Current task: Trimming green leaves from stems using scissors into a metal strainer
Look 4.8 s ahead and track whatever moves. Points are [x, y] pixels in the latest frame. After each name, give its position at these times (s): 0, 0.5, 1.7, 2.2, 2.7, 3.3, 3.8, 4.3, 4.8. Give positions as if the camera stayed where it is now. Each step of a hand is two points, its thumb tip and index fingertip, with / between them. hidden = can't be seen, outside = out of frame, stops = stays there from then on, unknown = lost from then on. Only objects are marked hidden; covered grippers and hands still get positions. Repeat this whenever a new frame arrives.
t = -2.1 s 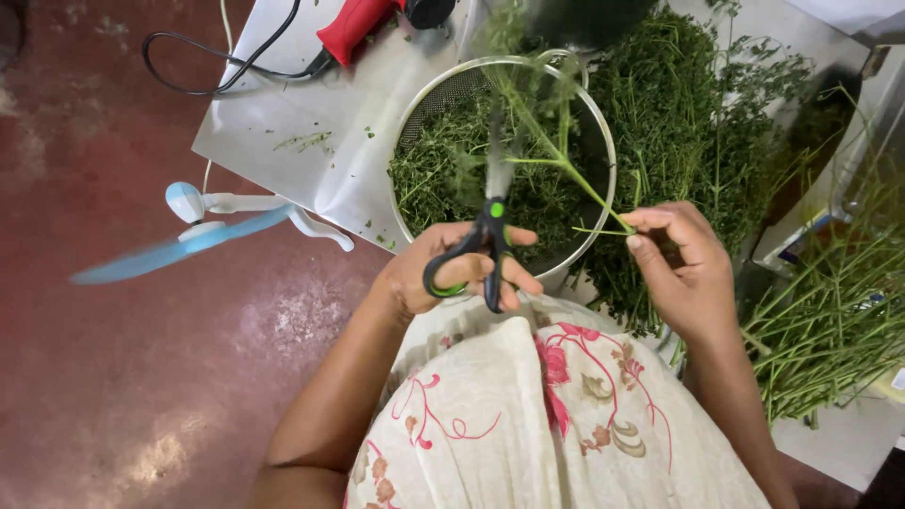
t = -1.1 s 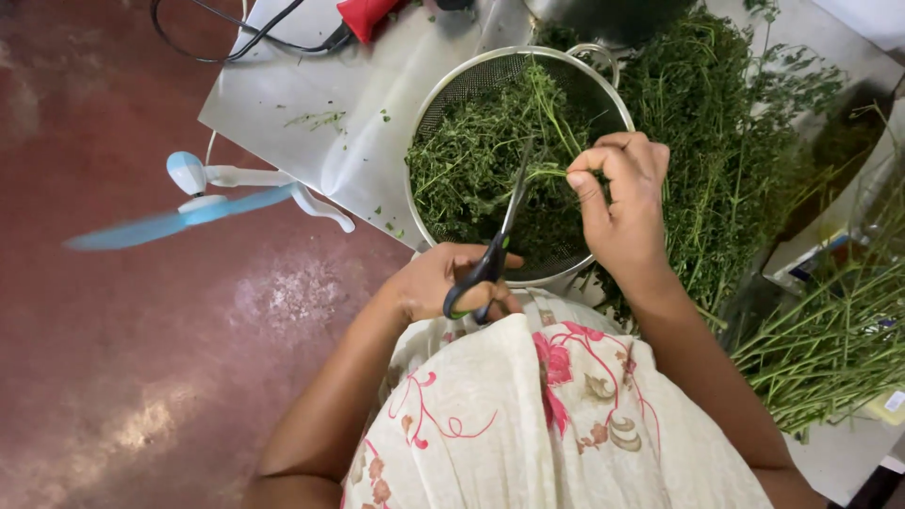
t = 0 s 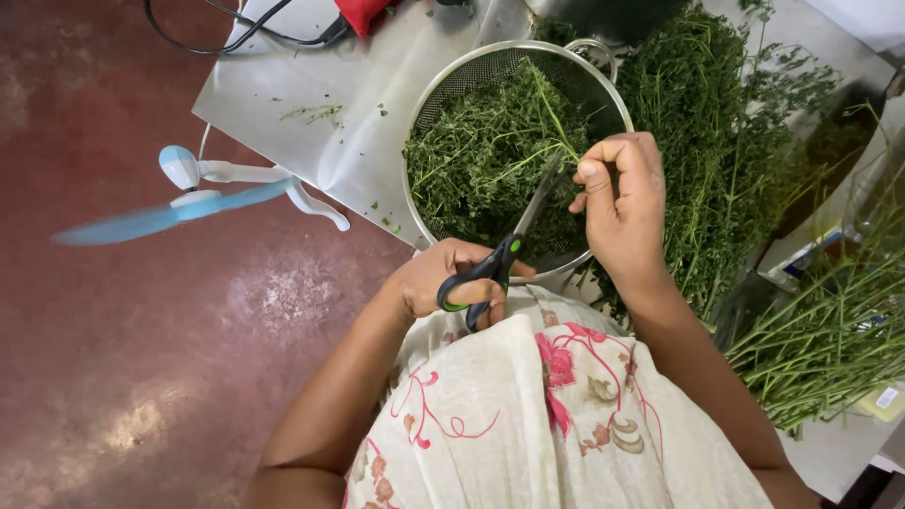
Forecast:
black and green scissors: [515, 246] [527, 227] [521, 234] [511, 249] [480, 249] [501, 237] [516, 196] [513, 243] [543, 251]
leafy green stem: [563, 139] [554, 146] [541, 152] [558, 146] [569, 135] [565, 138] [570, 165] [660, 124] [694, 126]
left hand: [500, 293]/[525, 278] [515, 278]/[545, 252] [513, 286]/[538, 278] [496, 300]/[517, 280] [465, 296]/[499, 267] [485, 287]/[517, 254] [503, 251]/[528, 224] [497, 297]/[516, 265] [522, 294]/[552, 266]
right hand: [595, 156]/[589, 167] [580, 159]/[578, 172] [568, 171]/[564, 190] [592, 164]/[581, 180] [597, 157]/[593, 168] [584, 162]/[587, 172] [564, 190]/[588, 174] [668, 173]/[668, 153] [686, 151]/[687, 156]

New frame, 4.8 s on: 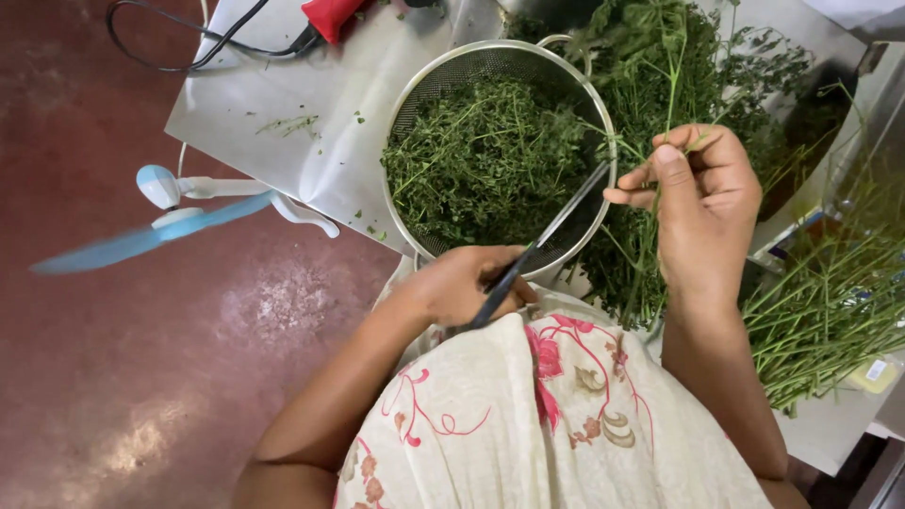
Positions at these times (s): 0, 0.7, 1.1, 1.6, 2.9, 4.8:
black and green scissors: [529, 252] [518, 226] [511, 235] [509, 228] [505, 206] [514, 191]
leafy green stem: [669, 120] [617, 141] [588, 157] [578, 168] [563, 186] hidden
left hand: [511, 297]/[539, 266] [515, 287]/[530, 261] [510, 295]/[530, 248] [511, 288]/[511, 224] [492, 263]/[495, 233] [519, 246]/[524, 216]
right hand: [663, 146]/[664, 150] [625, 179]/[622, 172] [600, 190]/[595, 149] [593, 207]/[583, 165] [597, 216]/[579, 184] unknown

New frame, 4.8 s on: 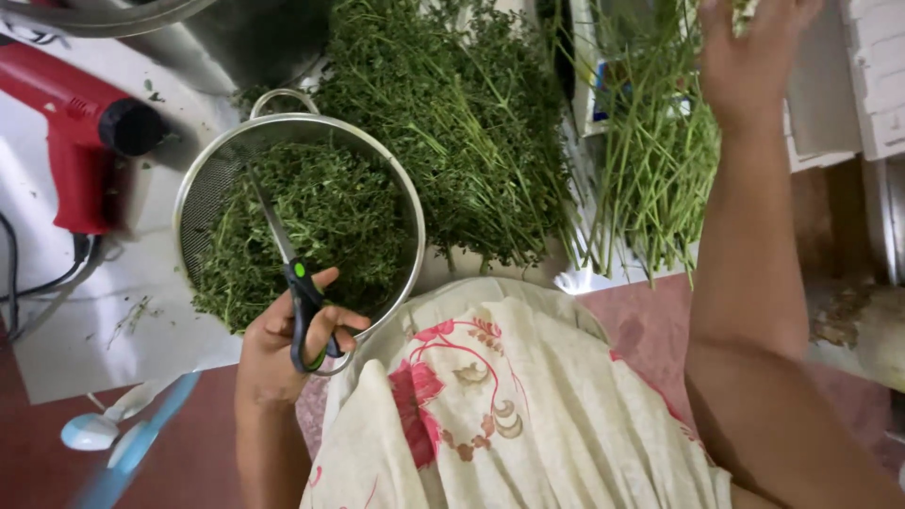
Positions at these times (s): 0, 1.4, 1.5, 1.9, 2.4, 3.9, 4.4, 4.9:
black and green scissors: [297, 269] [297, 287] [302, 289] [304, 289] [318, 292] [349, 282] [271, 351] [342, 324]
long branching leafy green stem: hidden hidden hidden [554, 110] [495, 124] [469, 45] [282, 112] [265, 104]
left hand: [331, 312]/[332, 274] [339, 326]/[329, 286] [341, 326]/[330, 287] [343, 327]/[331, 286] [355, 339]/[345, 288] [388, 340]/[393, 292] [314, 394]/[296, 341] [368, 387]/[348, 306]

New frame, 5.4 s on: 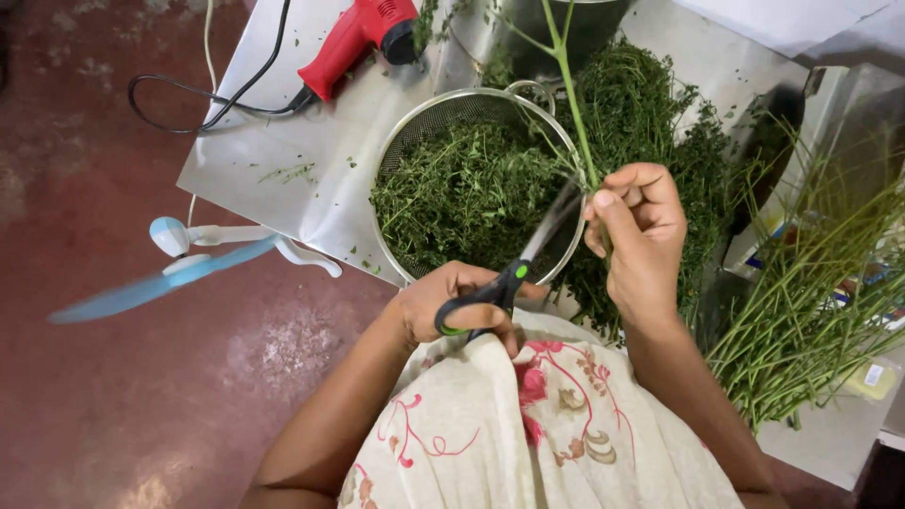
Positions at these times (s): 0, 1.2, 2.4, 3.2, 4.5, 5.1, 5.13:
black and green scissors: [520, 270] [514, 268] [470, 273] [503, 244] [450, 298] [486, 265] [482, 264]
long branching leafy green stem: [570, 91] [509, 127] [585, 164] [574, 180] [562, 147] [543, 183] [550, 176]
left hand: [508, 314]/[532, 303] [504, 310]/[528, 299] [459, 321]/[490, 308] [494, 301]/[508, 283] [442, 349]/[465, 309] [457, 306]/[476, 302] [454, 305]/[474, 300]
right hand: [601, 189]/[615, 178] [571, 222]/[574, 210] [636, 256]/[629, 251] [613, 240]/[587, 235] [616, 207]/[615, 193] [618, 241]/[609, 221] [624, 239]/[618, 220]

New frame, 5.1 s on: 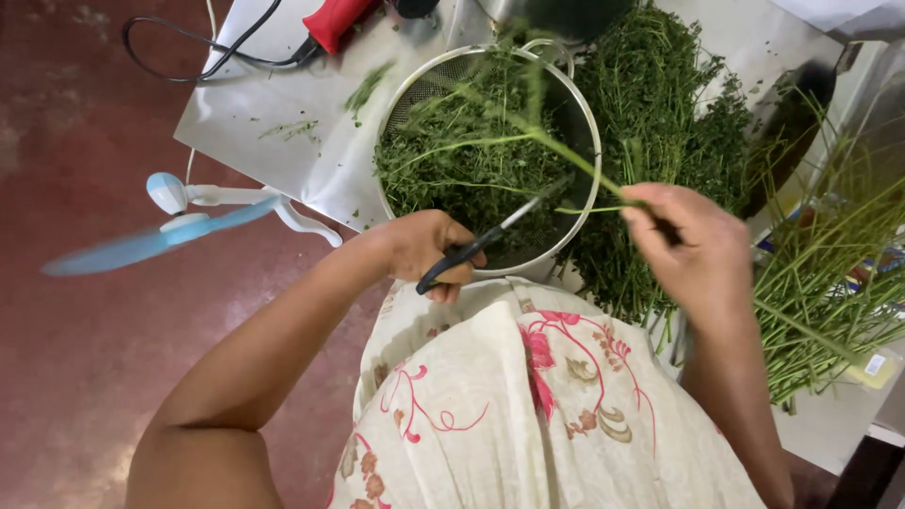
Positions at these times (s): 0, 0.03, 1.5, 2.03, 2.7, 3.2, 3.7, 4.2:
black and green scissors: [493, 235] [489, 233] [533, 256] [551, 210] [499, 239] [523, 216] [500, 230] [468, 255]
long branching leafy green stem: [559, 148] [566, 141] [672, 93] [586, 120] [619, 112] [544, 145] [561, 134] [531, 141]
left hand: [461, 275]/[480, 272] [459, 274]/[479, 271] [517, 304]/[561, 271] [546, 264]/[573, 253] [495, 285]/[513, 279] [516, 266]/[528, 261] [492, 275]/[507, 263] [449, 304]/[472, 288]
right hand: [633, 213]/[625, 191] [640, 211]/[635, 190] [681, 115]/[676, 113] [614, 146]/[608, 140] [641, 140]/[637, 141] [585, 170]/[580, 162] [599, 169]/[597, 155] [572, 162]/[562, 157]

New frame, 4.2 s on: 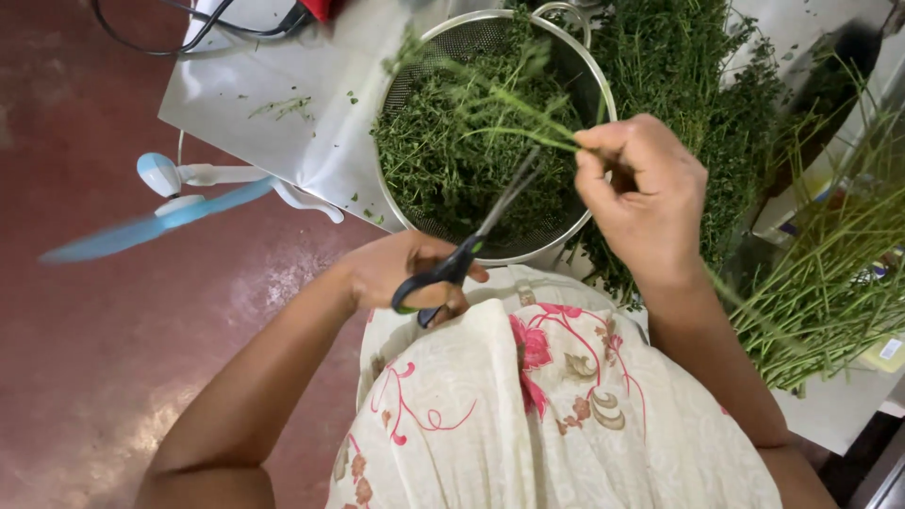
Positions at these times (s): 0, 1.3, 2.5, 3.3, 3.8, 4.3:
black and green scissors: [474, 245] [458, 216] [505, 189] [510, 194] [498, 222] [490, 231]
long branching leafy green stem: [544, 122] [588, 121] [571, 152] [626, 203] outside hidden
left hand: [454, 298]/[479, 280] [431, 268]/[482, 266] [487, 236]/[523, 249] [493, 243]/[505, 235] [493, 270]/[503, 264] [486, 282]/[487, 267]
right hand: [590, 145]/[580, 140] [645, 154]/[639, 154] [635, 183]/[618, 180] [681, 230]/[663, 227] outside unknown

